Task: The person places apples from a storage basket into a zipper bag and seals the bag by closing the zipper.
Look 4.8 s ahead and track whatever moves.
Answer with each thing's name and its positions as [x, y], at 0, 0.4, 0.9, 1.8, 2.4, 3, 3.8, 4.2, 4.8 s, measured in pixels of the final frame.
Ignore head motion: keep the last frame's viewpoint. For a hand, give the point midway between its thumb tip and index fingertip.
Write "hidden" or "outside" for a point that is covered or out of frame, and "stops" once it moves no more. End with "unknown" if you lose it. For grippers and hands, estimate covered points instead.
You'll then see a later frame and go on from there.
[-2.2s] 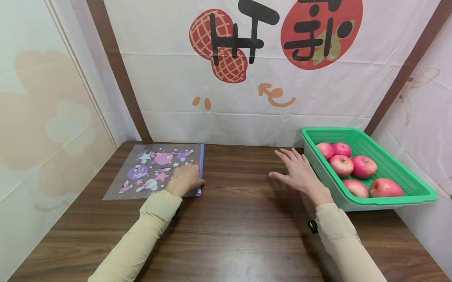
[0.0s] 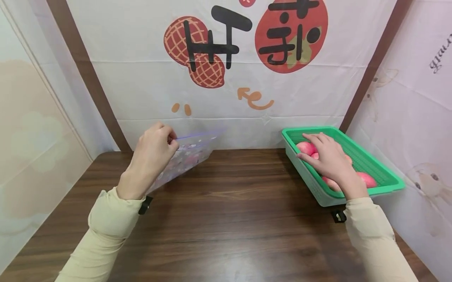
clear printed zipper bag: [184, 159] [197, 162] [199, 163] [204, 162] [203, 162] [202, 161] [207, 159] [208, 161] [205, 163]
red apple: [331, 184] [331, 184] [331, 184] [332, 180] [332, 179] [331, 175] [302, 120] [268, 115] [236, 129]
left hand: [163, 142] [177, 146] [180, 150] [182, 151] [183, 152] [182, 154] [186, 142] [191, 140] [195, 136]
right hand: [290, 145] [309, 151] [313, 167] [315, 179] [316, 179] [315, 175] [290, 119] [255, 115] [223, 129]

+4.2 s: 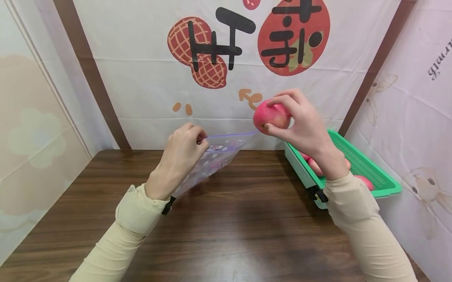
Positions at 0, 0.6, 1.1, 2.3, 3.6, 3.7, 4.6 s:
clear printed zipper bag: [210, 161] [209, 162] [203, 164] [193, 164] [198, 167] stops
red apple: [272, 117] [240, 129] [236, 134] [197, 182] stops
left hand: [194, 140] [199, 136] [199, 129] [177, 122] [184, 135] stops
right hand: [258, 116] [226, 129] [222, 134] [265, 134] [321, 146] [323, 149] [335, 169]

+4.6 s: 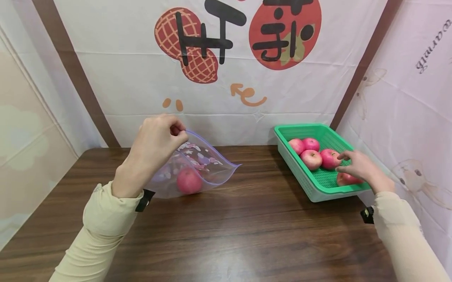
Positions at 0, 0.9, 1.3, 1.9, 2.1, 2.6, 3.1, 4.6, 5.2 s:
red apple: [347, 179] [346, 177] [345, 177] [343, 177] [342, 177] [342, 169] [337, 157] [292, 110] [250, 115]
right hand: [327, 163] [331, 173] [332, 175] [329, 177] [328, 175] [328, 166] [324, 155] [281, 113] [241, 118]

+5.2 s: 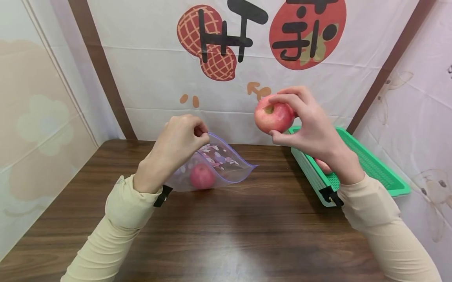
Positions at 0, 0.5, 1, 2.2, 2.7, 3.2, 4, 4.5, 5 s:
clear printed zipper bag: [207, 164] [206, 165] [206, 168] [206, 172] [208, 174] [209, 175] stops
red apple: [274, 115] [250, 124] [229, 142] [212, 188] stops
left hand: [194, 137] [193, 137] [194, 135] [198, 139] [198, 142] [199, 145] [195, 149] stops
right hand: [262, 118] [236, 129] [216, 145] [229, 144] [272, 130] [297, 128] [308, 140] [309, 143] [311, 149]

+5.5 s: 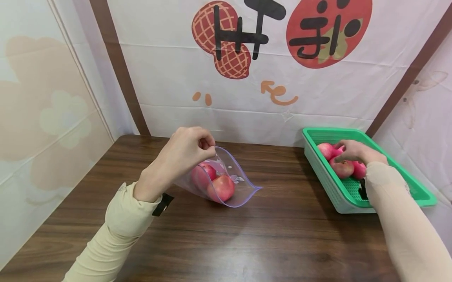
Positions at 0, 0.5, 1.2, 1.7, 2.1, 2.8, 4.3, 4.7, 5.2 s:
red apple: [342, 167] [342, 167] [341, 166] [340, 158] [339, 147] [324, 124] [288, 120] [271, 126] [245, 147]
right hand: [324, 155] [324, 161] [326, 164] [328, 153] [327, 143] [314, 124] [277, 121] [262, 128] [238, 150]

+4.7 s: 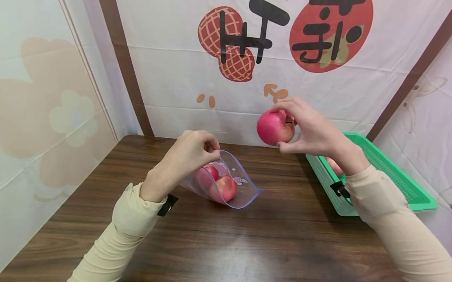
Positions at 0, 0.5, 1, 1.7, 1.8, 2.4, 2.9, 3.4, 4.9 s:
red apple: [275, 127] [251, 146] [234, 167] [234, 174] [233, 186] stops
left hand: [207, 154] [208, 154] [209, 150] [210, 149] [211, 149] [218, 149] [221, 153] [221, 154] [217, 155]
right hand: [266, 129] [243, 149] [228, 169] [224, 175] [226, 175] [243, 158] [251, 173] [284, 152] [337, 147]

